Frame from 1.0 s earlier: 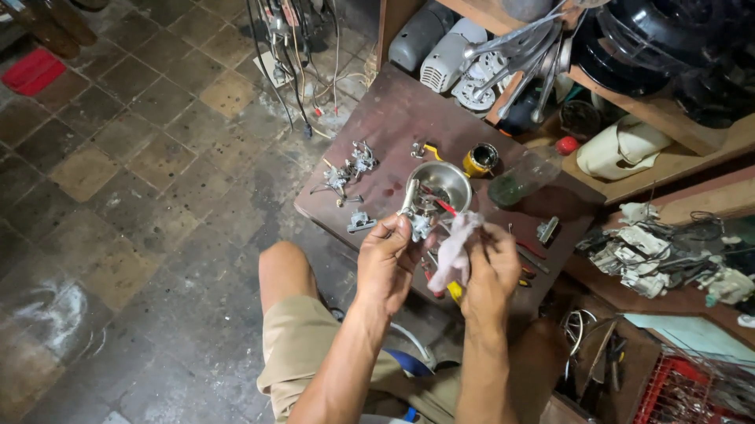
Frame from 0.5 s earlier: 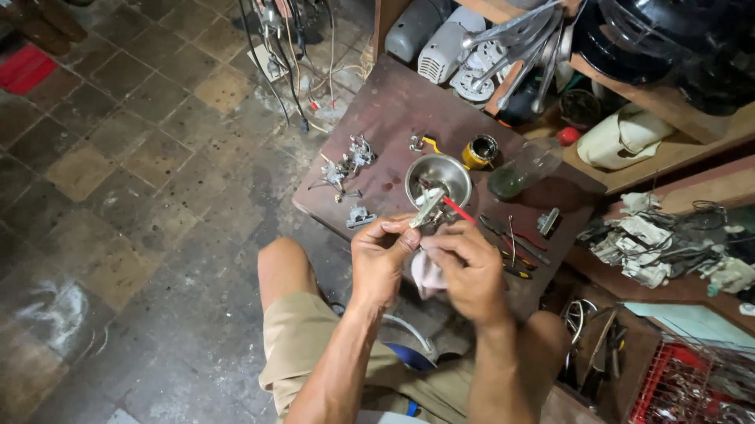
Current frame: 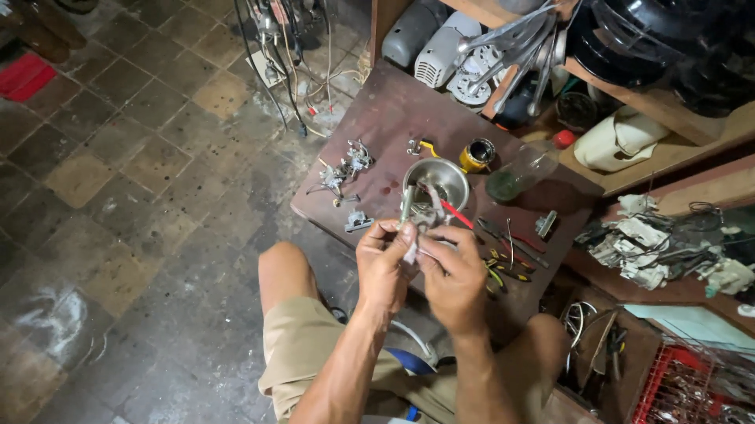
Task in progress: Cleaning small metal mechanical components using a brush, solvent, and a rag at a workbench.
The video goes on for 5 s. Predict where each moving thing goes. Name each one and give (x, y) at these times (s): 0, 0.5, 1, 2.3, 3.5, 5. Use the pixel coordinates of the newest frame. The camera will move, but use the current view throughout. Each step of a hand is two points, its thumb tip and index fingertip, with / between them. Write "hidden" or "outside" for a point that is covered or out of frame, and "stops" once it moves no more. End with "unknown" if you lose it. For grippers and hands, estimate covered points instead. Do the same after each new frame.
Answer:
small metal gas valve assembly: (413, 214) (435, 216) (427, 216) (426, 221) (446, 227) (404, 212)
pale pink rag: (416, 244) (426, 246) (443, 249) (435, 244) (448, 257) (456, 261)
left hand: (409, 225)/(406, 230) (422, 220)/(417, 205) (405, 216)/(421, 208) (398, 217)/(416, 208) (430, 239)/(437, 238) (372, 207)/(399, 207)
right hand: (419, 250)/(416, 242) (419, 251)/(432, 243) (444, 249)/(444, 241) (437, 254)/(440, 225) (464, 242)/(456, 239) (462, 240)/(458, 245)

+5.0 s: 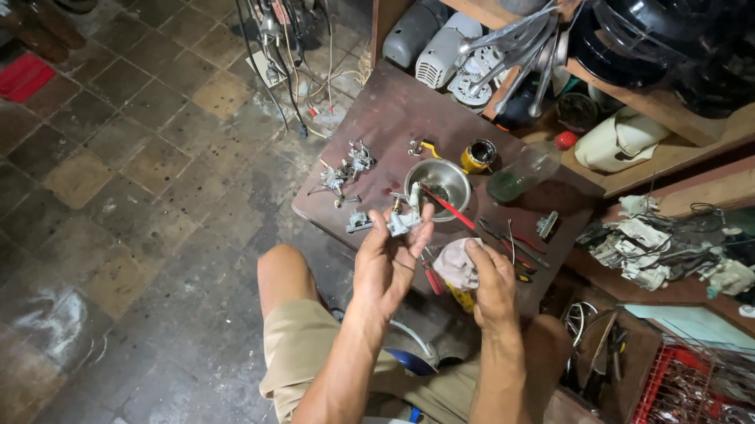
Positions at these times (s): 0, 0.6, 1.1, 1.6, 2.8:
small metal gas valve assembly: (406, 214) (424, 230) (418, 222) (417, 222) (362, 165)
pale pink rag: (458, 263) (446, 235) (466, 236) (458, 238) (475, 242)
left hand: (375, 209)/(401, 209) (412, 226)/(418, 215) (414, 226)/(427, 219) (418, 225)/(427, 215) (357, 186)/(335, 157)
right hand: (464, 242)/(460, 247) (433, 244)/(442, 238) (475, 238)/(471, 236) (461, 241)/(457, 242) (485, 248)/(483, 236)

